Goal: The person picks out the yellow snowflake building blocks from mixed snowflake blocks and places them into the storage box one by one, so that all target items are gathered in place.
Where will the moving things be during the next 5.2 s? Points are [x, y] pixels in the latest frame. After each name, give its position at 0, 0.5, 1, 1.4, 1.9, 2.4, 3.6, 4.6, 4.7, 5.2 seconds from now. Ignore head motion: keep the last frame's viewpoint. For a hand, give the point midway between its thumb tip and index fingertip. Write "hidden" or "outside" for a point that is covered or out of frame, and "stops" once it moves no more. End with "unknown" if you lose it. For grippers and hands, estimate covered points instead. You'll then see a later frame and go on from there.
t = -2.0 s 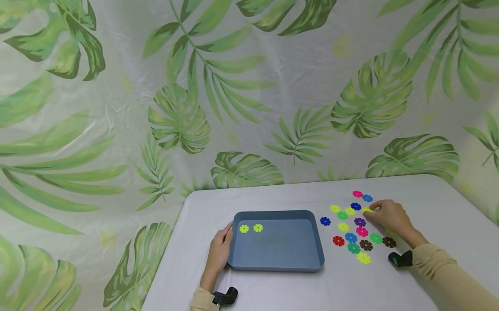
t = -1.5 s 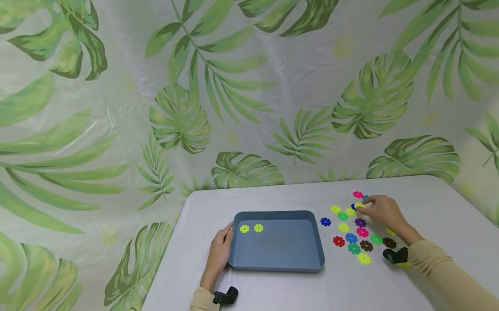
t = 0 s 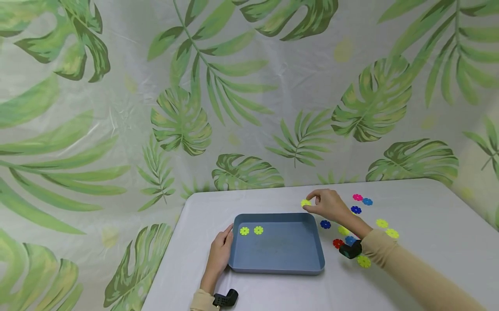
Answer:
yellow snowflake block: [306, 203] [288, 210] [277, 214] [273, 219] [271, 223] [271, 226] [273, 228] stops
right hand: [308, 204] [291, 210] [279, 215] [275, 218] [273, 222] [273, 226] [275, 227] [284, 219] [287, 217] [308, 210]

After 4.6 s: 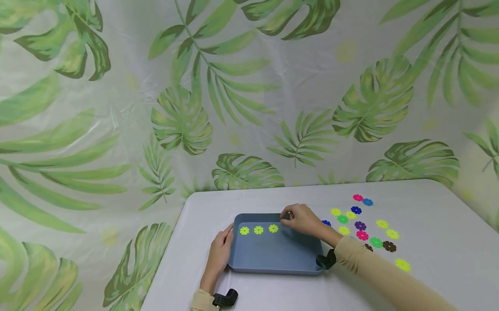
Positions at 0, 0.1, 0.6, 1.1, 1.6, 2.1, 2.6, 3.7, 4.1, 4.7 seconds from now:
right hand: [284, 219] [287, 217] [308, 210] [329, 210] [351, 214] [372, 220] [384, 224] stops

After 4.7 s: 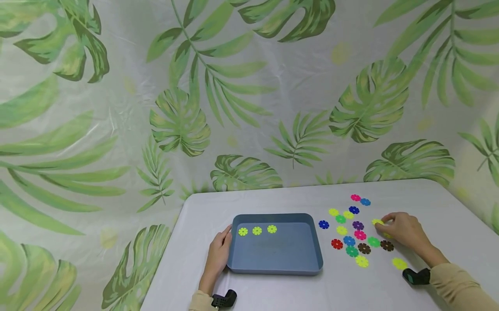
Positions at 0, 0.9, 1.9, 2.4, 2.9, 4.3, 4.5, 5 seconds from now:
yellow snowflake block: [378, 222] [348, 208] [300, 211] [290, 218] [286, 224] stops
right hand: [380, 225] [351, 210] [305, 211] [293, 218] [290, 223] [290, 227] [290, 227] [294, 221]

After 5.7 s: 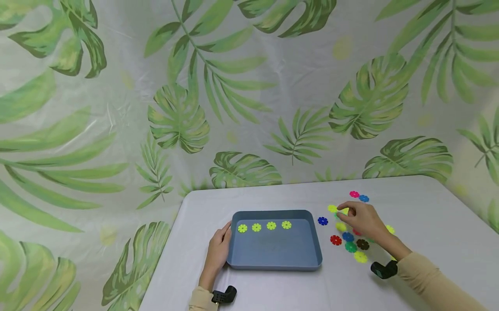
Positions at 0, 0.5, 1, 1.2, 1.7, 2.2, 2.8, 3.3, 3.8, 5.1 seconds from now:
yellow snowflake block: [390, 229] [390, 229] [390, 229] [390, 229] [387, 229] [388, 229] [384, 224] [366, 214] [348, 211] [308, 219]
right hand: [340, 212] [374, 217] [391, 222] [392, 225] [391, 228] [389, 229] [385, 225] [367, 216] [349, 212] [311, 218]

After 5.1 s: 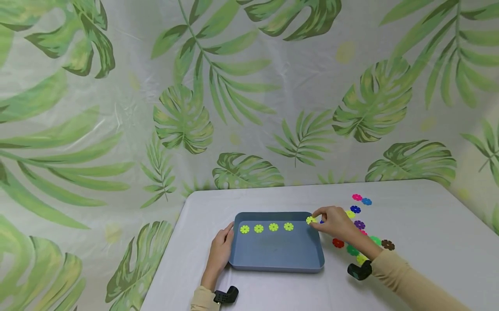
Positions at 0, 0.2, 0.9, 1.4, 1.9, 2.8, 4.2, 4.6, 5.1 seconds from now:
right hand: [314, 220] [311, 222] [307, 226] [308, 226] [308, 226] [307, 226] [360, 218] [356, 215] [353, 215]

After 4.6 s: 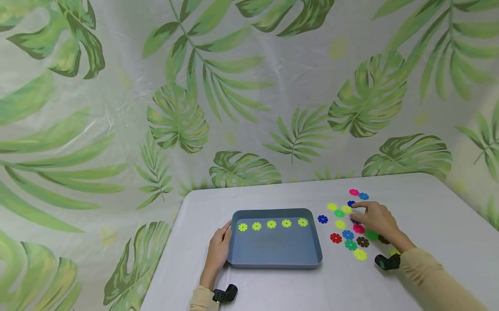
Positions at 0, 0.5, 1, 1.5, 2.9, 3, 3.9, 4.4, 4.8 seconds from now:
yellow snowflake block: [347, 209] [347, 209] [347, 209] [346, 210] [343, 207] [340, 206] [296, 209] [275, 213] [261, 221]
right hand: [353, 210] [350, 210] [349, 210] [348, 210] [343, 208] [340, 207] [298, 209] [276, 214] [262, 222]

